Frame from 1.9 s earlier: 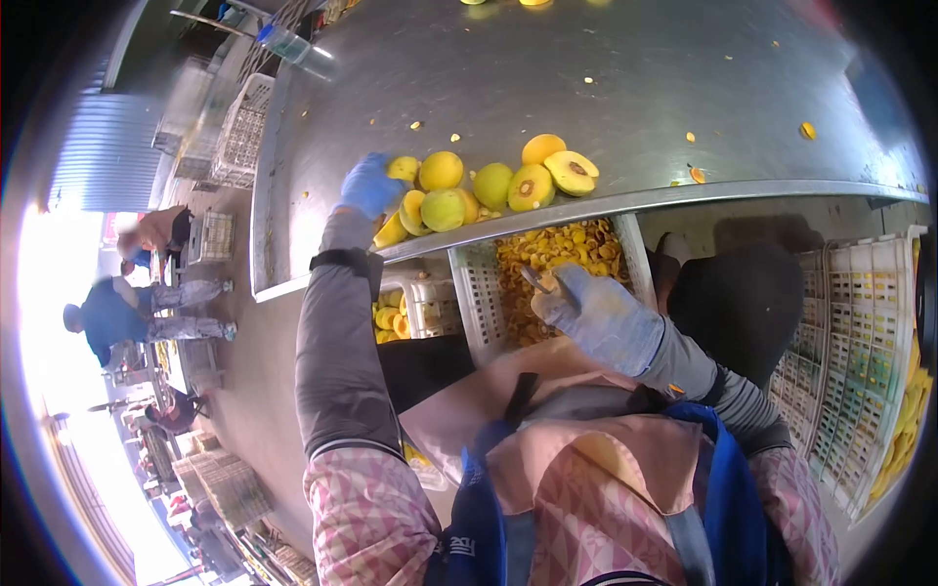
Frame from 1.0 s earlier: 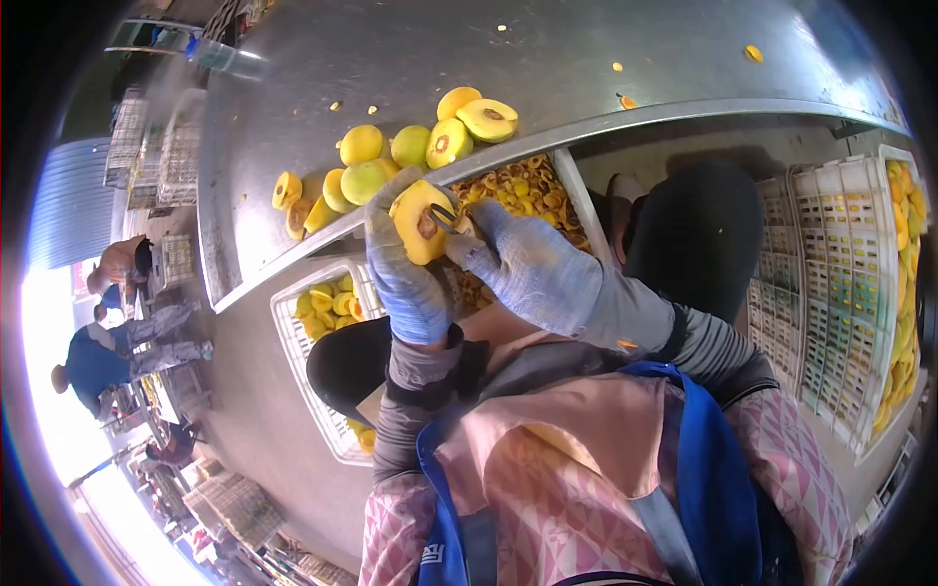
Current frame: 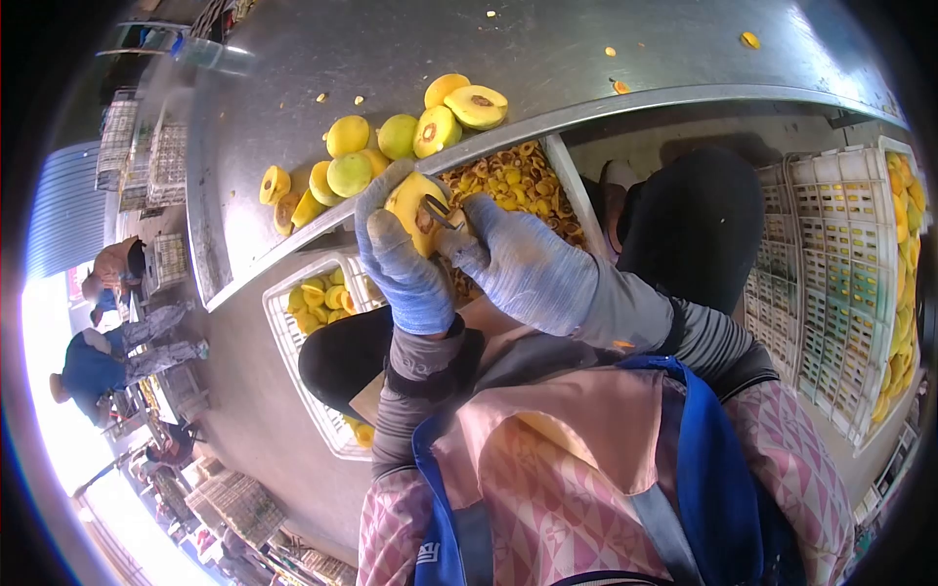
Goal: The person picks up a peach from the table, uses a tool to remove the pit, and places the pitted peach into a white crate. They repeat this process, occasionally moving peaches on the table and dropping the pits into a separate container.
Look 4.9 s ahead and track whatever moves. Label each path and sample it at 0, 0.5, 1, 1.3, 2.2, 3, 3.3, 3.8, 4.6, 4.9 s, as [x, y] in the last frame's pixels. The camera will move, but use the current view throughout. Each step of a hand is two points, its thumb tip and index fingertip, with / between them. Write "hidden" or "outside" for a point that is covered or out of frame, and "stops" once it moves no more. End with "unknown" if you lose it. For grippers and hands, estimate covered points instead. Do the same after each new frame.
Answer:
small metal pitting knife: [447, 215] [449, 208] [447, 208] [435, 227] [442, 246] [439, 251] [435, 248] [451, 249] [456, 229] [439, 224]
yellow peach half: [418, 211] [407, 207] [401, 232] [402, 229] [422, 236] [431, 229] [430, 222] [289, 329] hidden hidden
yellow peach half: [347, 136] [347, 136] [347, 136] [347, 136] [347, 136] [347, 136] [347, 136] [347, 136] [303, 118] [362, 194]
left hand: [377, 221]/[398, 172] [359, 208]/[397, 161] [361, 208]/[380, 188] [390, 209]/[379, 189] [365, 201]/[416, 199] [389, 212]/[424, 197] [404, 204]/[418, 191] [261, 307]/[280, 298] [302, 118]/[319, 114] [300, 187]/[367, 154]
right hand: [444, 248]/[457, 224] [440, 231]/[452, 220] [442, 243]/[465, 218] [432, 256]/[452, 239] [441, 274]/[456, 252] [439, 273]/[454, 300] [438, 260]/[449, 253] [460, 269]/[478, 250] [461, 252]/[477, 230] [444, 252]/[455, 228]

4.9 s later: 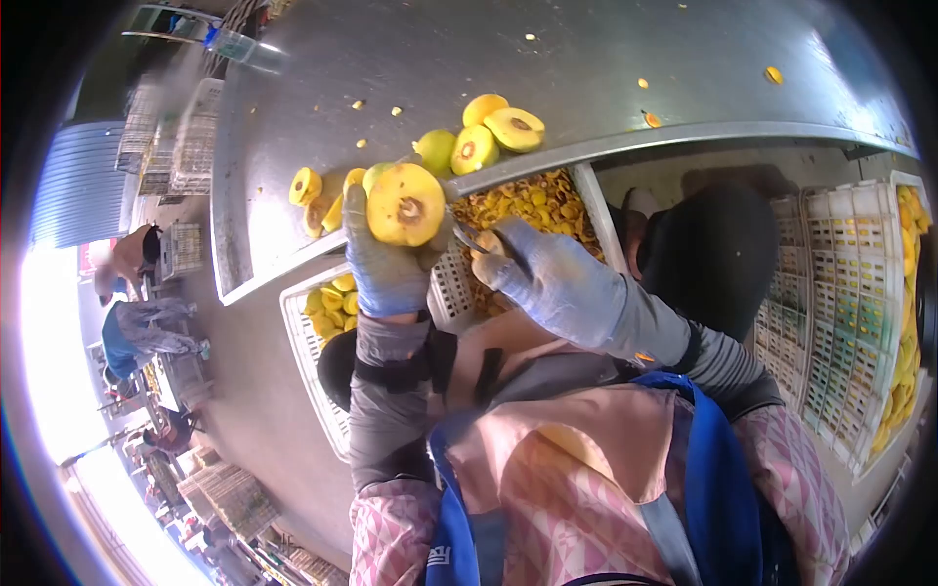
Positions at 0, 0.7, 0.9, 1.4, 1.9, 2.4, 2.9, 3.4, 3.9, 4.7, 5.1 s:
small metal pitting knife: [479, 242] [500, 210] [495, 219] [480, 240] [478, 254] [482, 260] [484, 256] [484, 267] [479, 262] [484, 273] [481, 263]
yellow peach half: [405, 205] [471, 220] [479, 237] [454, 245] [461, 249] [465, 253] [466, 239] [464, 247] [458, 247] [450, 266] [467, 277]
left hand: [343, 192]/[411, 167] [411, 221]/[439, 176] [461, 260]/[485, 211] [407, 238]/[429, 197] [418, 233]/[438, 208] [468, 238]/[458, 208] [434, 230]/[454, 201] [461, 243]/[451, 212] [454, 239]/[447, 213] [407, 246]/[442, 221] [416, 258]/[448, 226]
right hand: [484, 270]/[493, 246] [497, 232]/[499, 217] [497, 236]/[505, 212] [481, 263]/[495, 248] [482, 276]/[497, 252] [477, 283]/[499, 264] [479, 269]/[494, 261] [493, 273]/[494, 303] [484, 268]/[484, 269] [497, 276]/[495, 279] [479, 282]/[492, 254]

